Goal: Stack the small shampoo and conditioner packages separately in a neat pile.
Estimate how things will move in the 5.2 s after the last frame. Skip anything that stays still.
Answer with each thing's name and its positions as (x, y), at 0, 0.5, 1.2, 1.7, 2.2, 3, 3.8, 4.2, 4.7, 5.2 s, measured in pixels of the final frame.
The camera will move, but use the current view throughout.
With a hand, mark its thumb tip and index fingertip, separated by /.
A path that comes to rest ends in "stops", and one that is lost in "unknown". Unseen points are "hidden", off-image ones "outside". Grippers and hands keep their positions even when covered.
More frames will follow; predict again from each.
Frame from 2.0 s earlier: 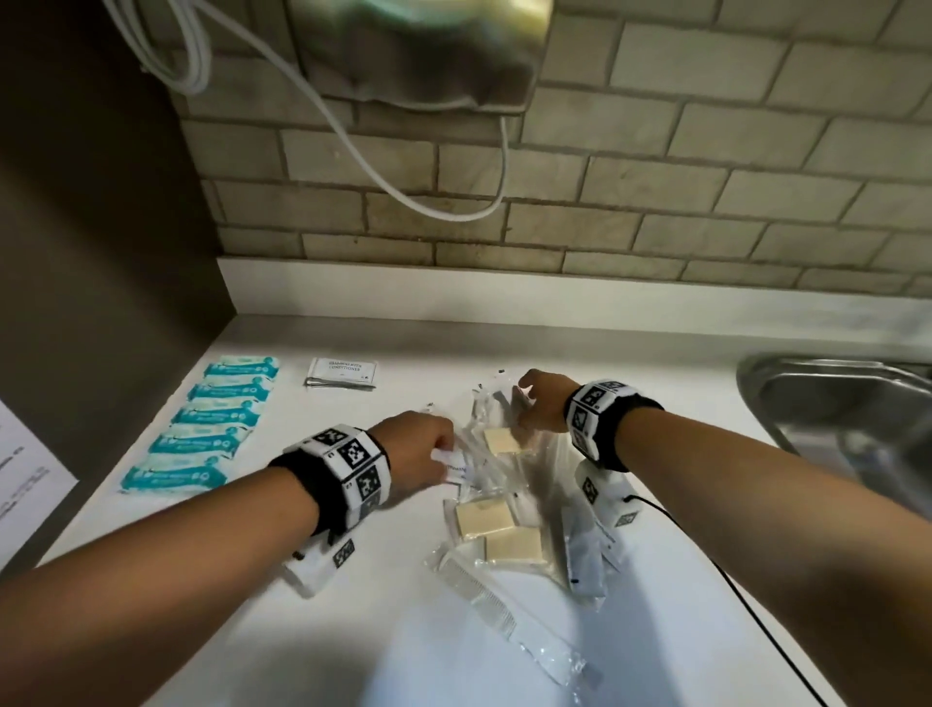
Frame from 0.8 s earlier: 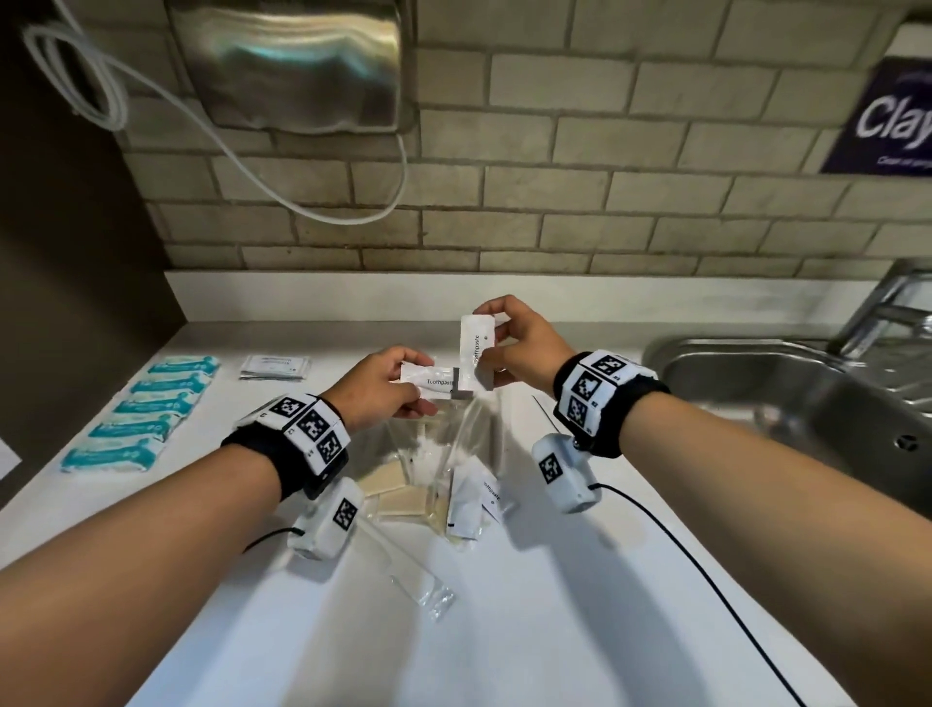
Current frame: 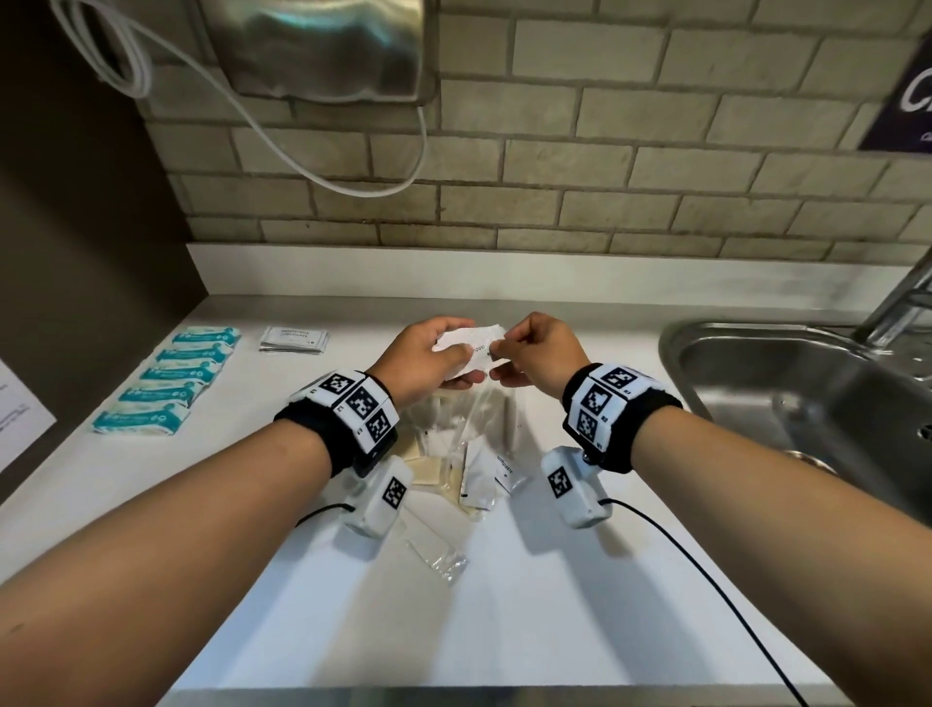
white shampoo sachets: (470, 347) (459, 349) (451, 352) (446, 359) (460, 358) (468, 368) (517, 337) (513, 305) (444, 312) (366, 326)
single white sachet: hidden (572, 391) (572, 391) (572, 391) (572, 391) (572, 391) (572, 391) (560, 382) (542, 331) (408, 301)
left hand: (465, 351)/(474, 326) (442, 346)/(458, 332) (435, 348)/(449, 334) (431, 356)/(448, 341) (444, 353)/(461, 342) (432, 367)/(456, 351) (512, 332)/(517, 312) (504, 299)/(507, 288) (432, 309)/(439, 293) (357, 326)/(374, 310)
right hand: (491, 343)/(509, 341) (459, 483)/(499, 439) (484, 432)/(509, 423) (507, 468)/(510, 452) (484, 490)/(509, 473) (512, 385)/(515, 381) (536, 334)/(548, 332) (559, 407)/(572, 383) (562, 342)/(550, 345) (416, 314)/(421, 306)

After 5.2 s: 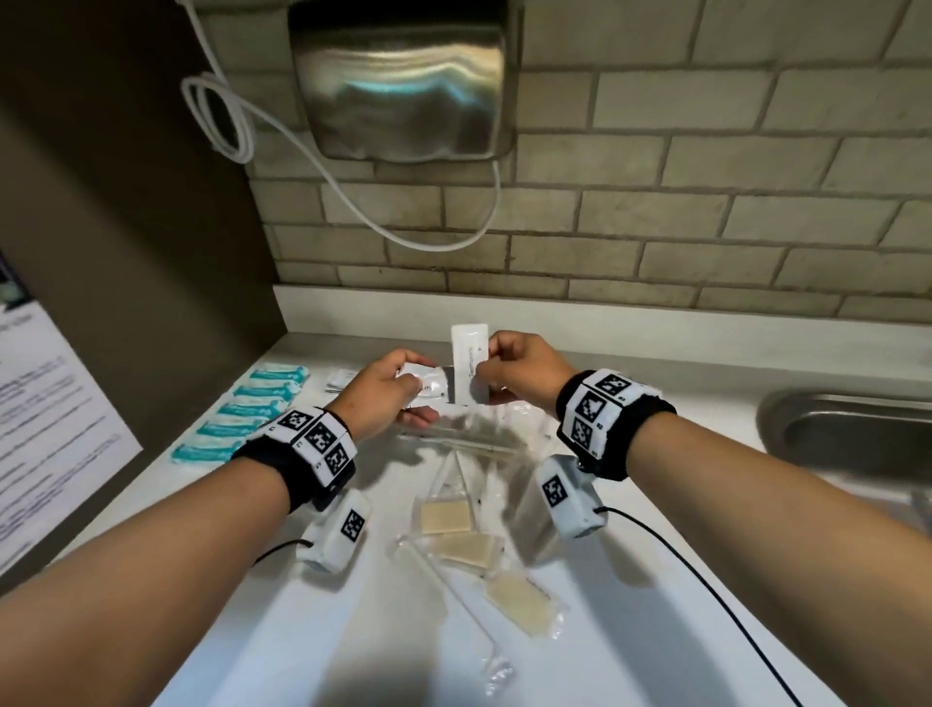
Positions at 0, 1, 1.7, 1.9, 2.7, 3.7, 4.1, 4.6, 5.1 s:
white shampoo sachets: (425, 383) (326, 401) (324, 435) (324, 465) (336, 462) (336, 467) (336, 466) (323, 422) (337, 417)
single white sachet: (469, 363) (332, 392) hidden hidden hidden hidden hidden hidden hidden
left hand: (415, 382)/(434, 367) (323, 412)/(338, 390) (320, 435)/(334, 413) (317, 465)/(325, 455) (311, 459)/(336, 441) (316, 463)/(325, 456) (312, 461)/(334, 446) (309, 409)/(318, 402) (324, 403)/(336, 404)
right hand: (477, 375)/(482, 368) (343, 400)/(346, 378) (337, 458)/(349, 442) (333, 468)/(346, 458) (347, 467)/(353, 473) (346, 469)/(352, 459) (349, 474)/(357, 463) (343, 438)/(344, 420) (357, 426)/(356, 417)

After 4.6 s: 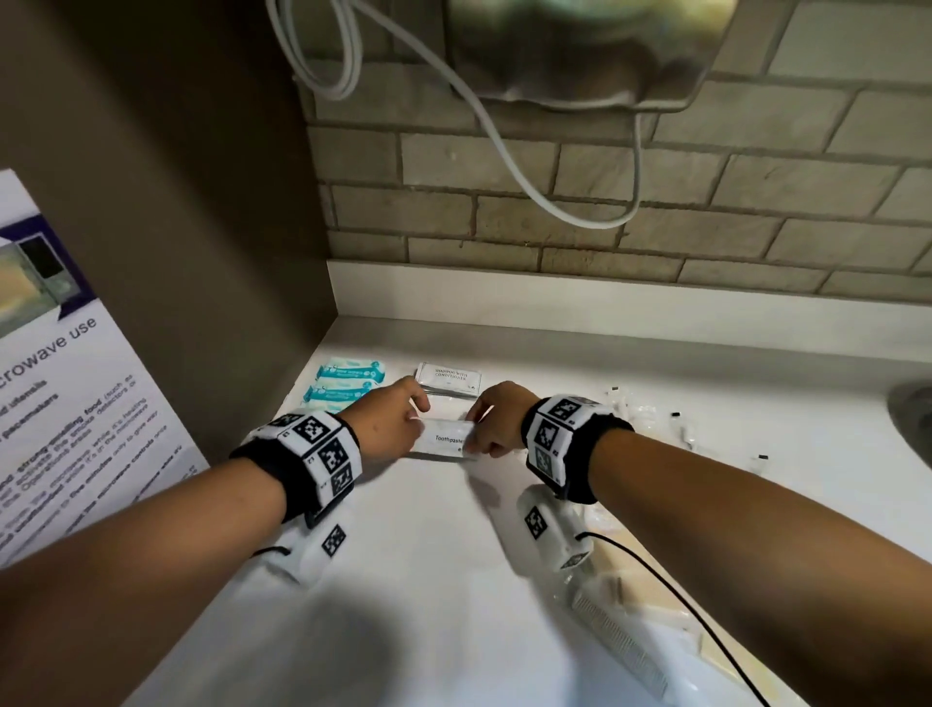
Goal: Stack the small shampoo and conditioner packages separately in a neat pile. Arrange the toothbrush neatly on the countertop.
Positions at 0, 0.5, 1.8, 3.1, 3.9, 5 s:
bunch of wrapped toothbrushes: (655, 430) (655, 430) (655, 430) (655, 430) (656, 404) (786, 408)
left hand: (420, 420)/(427, 411) (422, 408)/(432, 409) (413, 384)/(415, 367) (514, 387)/(509, 359) (620, 474)/(574, 438) (643, 446)/(625, 442)
right hand: (470, 457)/(470, 436) (474, 439)/(464, 425) (464, 374)/(482, 362) (566, 414)/(562, 394) (699, 407)/(703, 398) (793, 468)/(813, 449)

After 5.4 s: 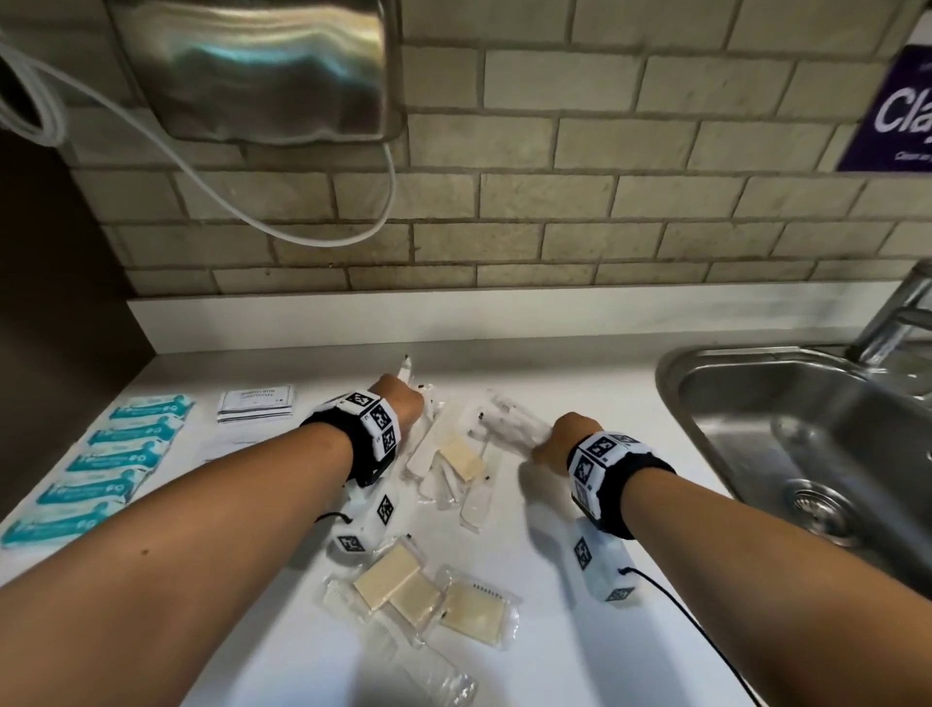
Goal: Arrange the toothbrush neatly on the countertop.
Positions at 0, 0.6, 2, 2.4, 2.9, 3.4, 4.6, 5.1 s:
bunch of wrapped toothbrushes: (510, 423) (472, 386) (352, 429) (347, 422) (359, 397) (428, 391) (554, 460) (556, 443)
wrapped soap bars: (417, 596) (417, 596) (417, 596) (427, 530) (396, 506) (472, 541) stops
left hand: (415, 397)/(399, 391) (441, 401)/(419, 387) (370, 404)/(329, 359) (367, 393)/(330, 354) (378, 360)/(343, 325) (461, 355)/(419, 342) (537, 393)/(497, 418) (530, 446)/(510, 420)
right hand: (537, 465)/(554, 462) (492, 417)/(501, 420) (373, 645)/(427, 483) (404, 603)/(463, 450) (386, 550)/(403, 429) (466, 483)/(471, 410) (640, 482)/(631, 452) (573, 490)/(556, 446)

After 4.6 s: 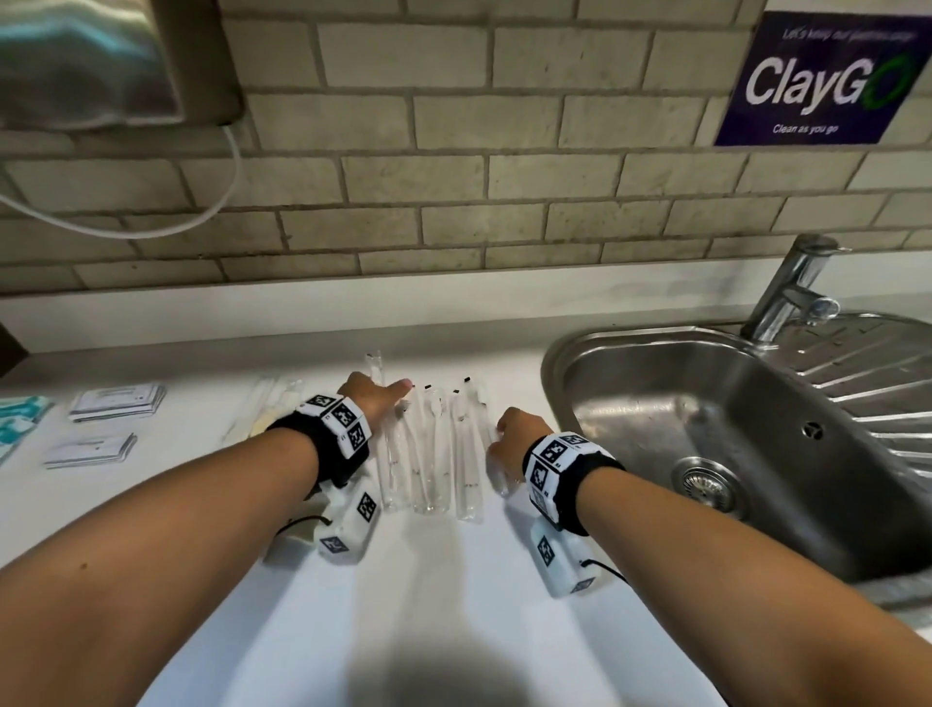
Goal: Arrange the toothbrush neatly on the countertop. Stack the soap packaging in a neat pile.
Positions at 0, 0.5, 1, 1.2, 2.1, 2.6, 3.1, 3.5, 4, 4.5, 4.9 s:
bunch of wrapped toothbrushes: (434, 445) (432, 429) (419, 423) (415, 422) (421, 427) (429, 433) (437, 436) (455, 431) (420, 444) (408, 402) (408, 402)
wrapped soap bars: (355, 527) (355, 527) (355, 527) (355, 527) (355, 527) (355, 527) (355, 527) (355, 527) (355, 527) (297, 493) (287, 485)
left hand: (411, 379)/(378, 405) (400, 432)/(386, 407) (406, 467)/(396, 422) (394, 464)/(379, 433) (418, 464)/(419, 433) (432, 452)/(431, 418) (447, 464)/(447, 426) (474, 475)/(462, 433) (382, 393)/(387, 378) (237, 521)/(262, 471) (225, 516)/(240, 463)
right hand: (500, 466)/(503, 435) (426, 476)/(423, 432) (423, 474)/(429, 446) (432, 467)/(438, 440) (429, 460)/(431, 435) (451, 440)/(446, 405) (461, 445)/(442, 400) (497, 449)/(494, 425) (423, 434)/(422, 407) (312, 536)/(330, 518) (276, 475)/(283, 442)

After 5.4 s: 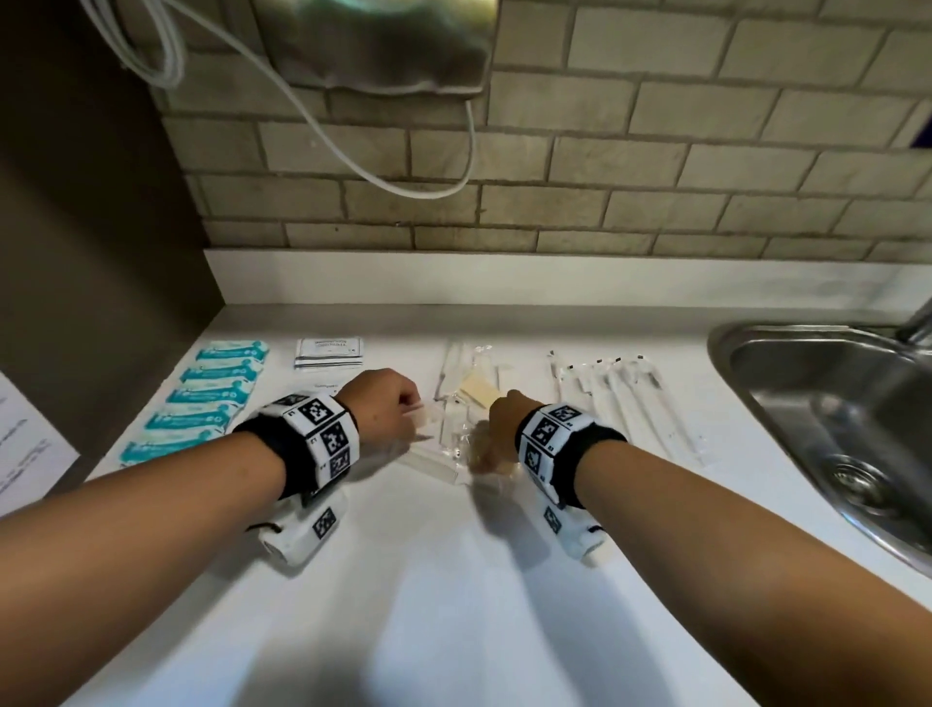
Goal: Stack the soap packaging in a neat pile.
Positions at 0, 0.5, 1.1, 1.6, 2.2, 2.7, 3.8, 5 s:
wrapped soap bars: (434, 423) (427, 392) (409, 341) (403, 322) (396, 333) (387, 329) (319, 418) (337, 464)
left hand: (409, 436)/(417, 426) (399, 392)/(414, 368) (398, 332)/(408, 311) (391, 315)/(399, 294) (386, 327)/(392, 305) (376, 324)/(381, 302) (317, 414)/(319, 379) (317, 494)/(332, 446)
right hand: (486, 466)/(497, 436) (443, 425)/(449, 386) (433, 372)/(444, 323) (441, 369)/(434, 357) (471, 414)/(489, 374) (474, 408)/(460, 374) (398, 476)/(403, 461) (346, 489)/(342, 448)

